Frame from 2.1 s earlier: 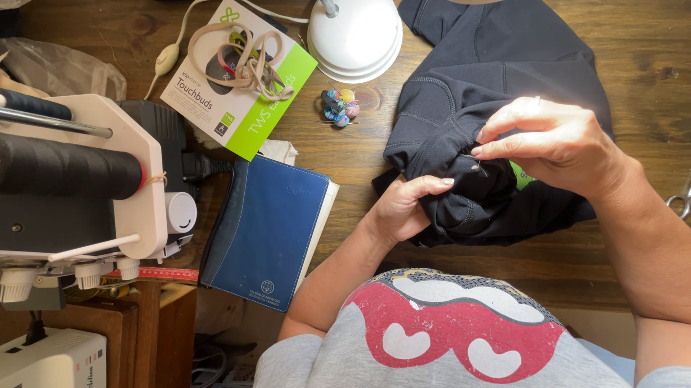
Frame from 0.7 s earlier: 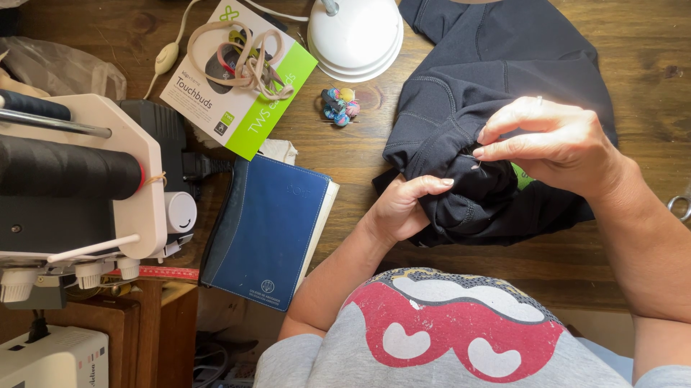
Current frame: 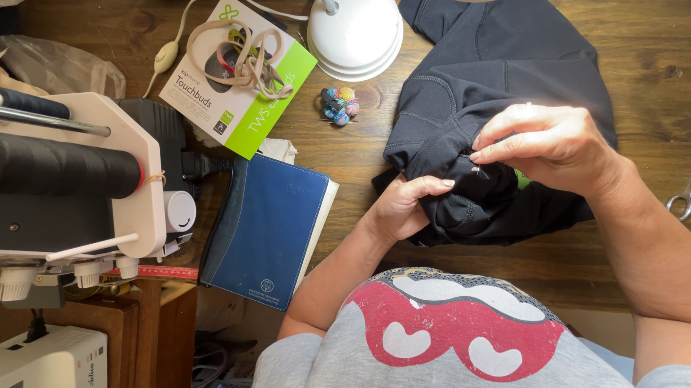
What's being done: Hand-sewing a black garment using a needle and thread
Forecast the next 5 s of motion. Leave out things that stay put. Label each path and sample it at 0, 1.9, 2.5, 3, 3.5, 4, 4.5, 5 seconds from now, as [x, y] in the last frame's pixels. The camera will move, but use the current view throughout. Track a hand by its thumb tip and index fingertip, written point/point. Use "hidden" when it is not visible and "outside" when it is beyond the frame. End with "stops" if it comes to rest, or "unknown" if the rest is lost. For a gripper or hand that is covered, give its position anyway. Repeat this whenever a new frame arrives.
black garment with green label: [497, 121] [507, 129] stops
sewing needle with thread: [475, 166] [472, 224] [487, 184] [488, 183] [488, 183] [486, 177] stops
left hand: [451, 187]/[464, 160] [460, 198]/[468, 188] [459, 200]/[470, 188] [458, 201]/[468, 179] stops
right hand: [492, 150]/[479, 160] [496, 229]/[501, 236] [483, 193]/[487, 192] [485, 191]/[488, 190] [485, 193]/[487, 192] [483, 184]/[486, 183] stops

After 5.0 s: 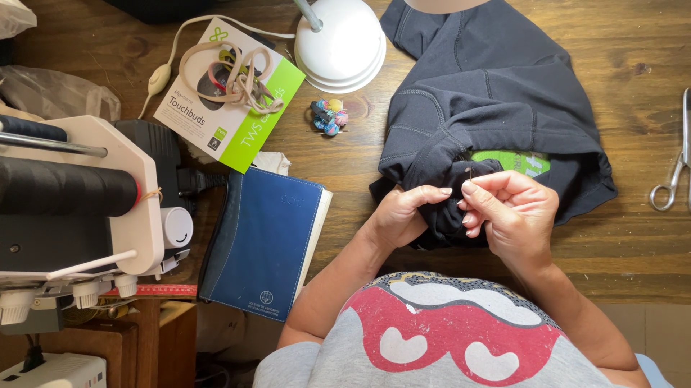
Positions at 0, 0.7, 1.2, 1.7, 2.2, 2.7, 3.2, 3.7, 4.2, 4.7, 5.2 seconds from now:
sewing needle with thread: [470, 176] [471, 176] [472, 176] [471, 176] [455, 181] [455, 182] [458, 181] [458, 182] [465, 181] [465, 187] [493, 132]
left hand: [450, 200]/[459, 180] [448, 198]/[458, 181] [450, 198]/[461, 182] [452, 198]/[462, 181] [448, 177]/[456, 184] [449, 185]/[451, 184] stops
right hand: [468, 183]/[470, 183] [468, 184]/[470, 185] [471, 185]/[472, 184] [470, 184]/[472, 184] [454, 190]/[457, 187] [454, 192]/[457, 188] [457, 190]/[460, 188] [456, 190]/[461, 187] [464, 189]/[475, 184] [458, 193]/[476, 171] [510, 111]/[516, 117]

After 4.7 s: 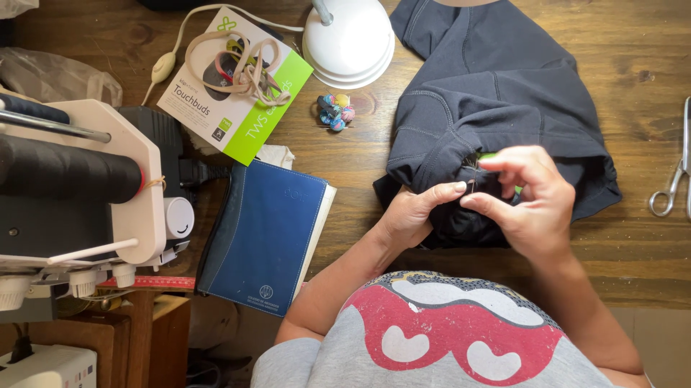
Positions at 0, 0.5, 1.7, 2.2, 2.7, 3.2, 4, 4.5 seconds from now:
black garment with green label: [499, 128] [493, 123] [487, 127] [487, 125] [486, 123] [486, 122] [491, 129] [472, 120]
sewing needle with thread: [473, 185] [502, 131] hidden [476, 178] [472, 178] [472, 177] [476, 167] [436, 140]
left hand: [459, 190]/[464, 179] [459, 186]/[469, 171] [458, 187]/[467, 172] [466, 192]/[471, 168] [466, 195]/[464, 164] [466, 195]/[465, 168] [462, 190]/[457, 162] [421, 156]/[416, 130]
right hand: [465, 191]/[484, 170] [520, 110]/[525, 117] [649, 35]/[637, 34] [490, 160]/[477, 171] [480, 163]/[475, 168] [482, 163]/[475, 171] [482, 152]/[479, 158] [438, 131]/[438, 133]

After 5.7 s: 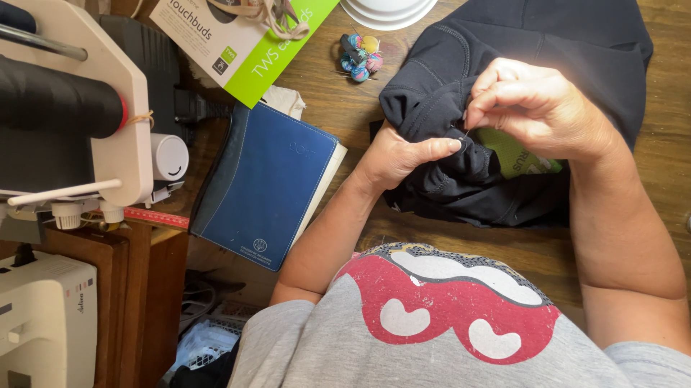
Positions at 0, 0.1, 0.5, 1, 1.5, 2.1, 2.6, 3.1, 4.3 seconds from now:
black garment with green label: [513, 106] [512, 105] [513, 106] [514, 106] [513, 107] [526, 114] [532, 126] [541, 130] [548, 130]
sewing needle with thread: [468, 131] [467, 131] [467, 135] [469, 137] [465, 141] [480, 174] hidden hidden [501, 186]
left hand: [455, 146]/[455, 111] [455, 147]/[455, 112] [456, 149]/[456, 114] [457, 150]/[458, 114] [458, 150]/[458, 114] [471, 163]/[481, 133] [482, 180]/[485, 150] [488, 180]/[492, 156] [482, 185]/[487, 177]
right hand: [472, 121]/[468, 122] [472, 122]/[468, 122] [474, 128]/[469, 119] [476, 127]/[470, 123] [475, 128]/[468, 130] [501, 174]/[481, 168] [667, 376]/[623, 360] outside [498, 199]/[497, 196]

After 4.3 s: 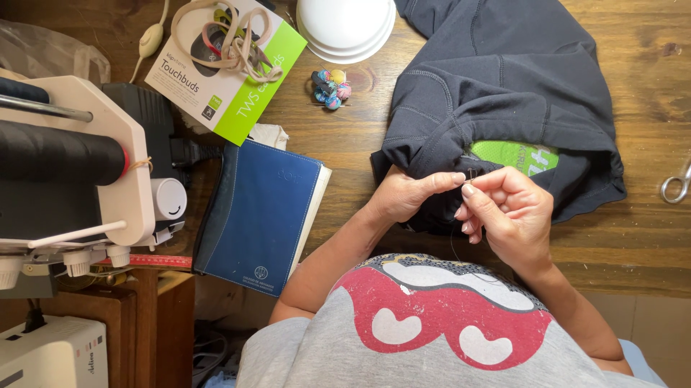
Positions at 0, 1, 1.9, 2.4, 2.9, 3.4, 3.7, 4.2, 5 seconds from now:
sewing needle with thread: [471, 177] [472, 175] [480, 168] [536, 141] [519, 151] [501, 162] [475, 169] stops
left hand: [454, 180]/[458, 171] [454, 178]/[458, 178] [464, 181]/[467, 157] [463, 178]/[466, 152] [456, 173]/[463, 159] [452, 174]/[459, 168] [453, 176]/[462, 170] [455, 176]/[461, 167] [465, 183]/[465, 150]
right hand: [470, 189]/[470, 186] [471, 186]/[471, 184] [482, 175]/[488, 165] [578, 83]/[577, 92] outside/[687, 32] [528, 141]/[515, 144] [491, 147]/[480, 161] [485, 150]/[475, 160] [491, 144]/[477, 161]

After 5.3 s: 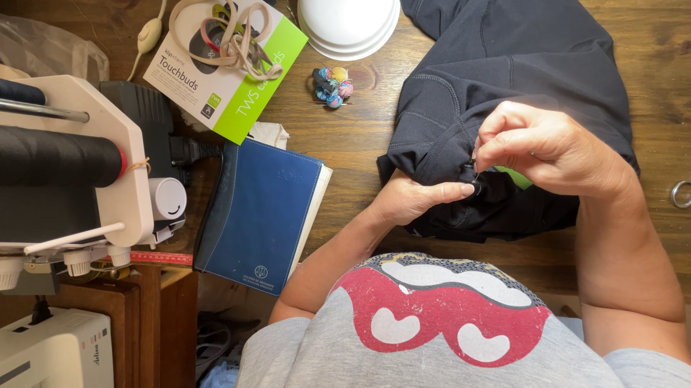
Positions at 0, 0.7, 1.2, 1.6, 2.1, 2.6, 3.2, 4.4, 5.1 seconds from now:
sewing needle with thread: [476, 177] [476, 177] [475, 179] [476, 180] [475, 179] [477, 179] [476, 181] [479, 211] hidden
left hand: [469, 189]/[471, 152] [467, 188]/[469, 154] [468, 188]/[470, 157] [469, 188]/[469, 152] [469, 188]/[469, 151] [469, 189]/[469, 153] [468, 190]/[470, 154] [471, 192]/[474, 168] [480, 193]/[483, 170]
right hand: [492, 151]/[481, 167] [487, 159]/[476, 165] [484, 161]/[475, 170] [484, 160]/[476, 170] [486, 158]/[478, 165] [487, 164]/[482, 164] [489, 160]/[477, 169] [491, 236]/[482, 227] outside

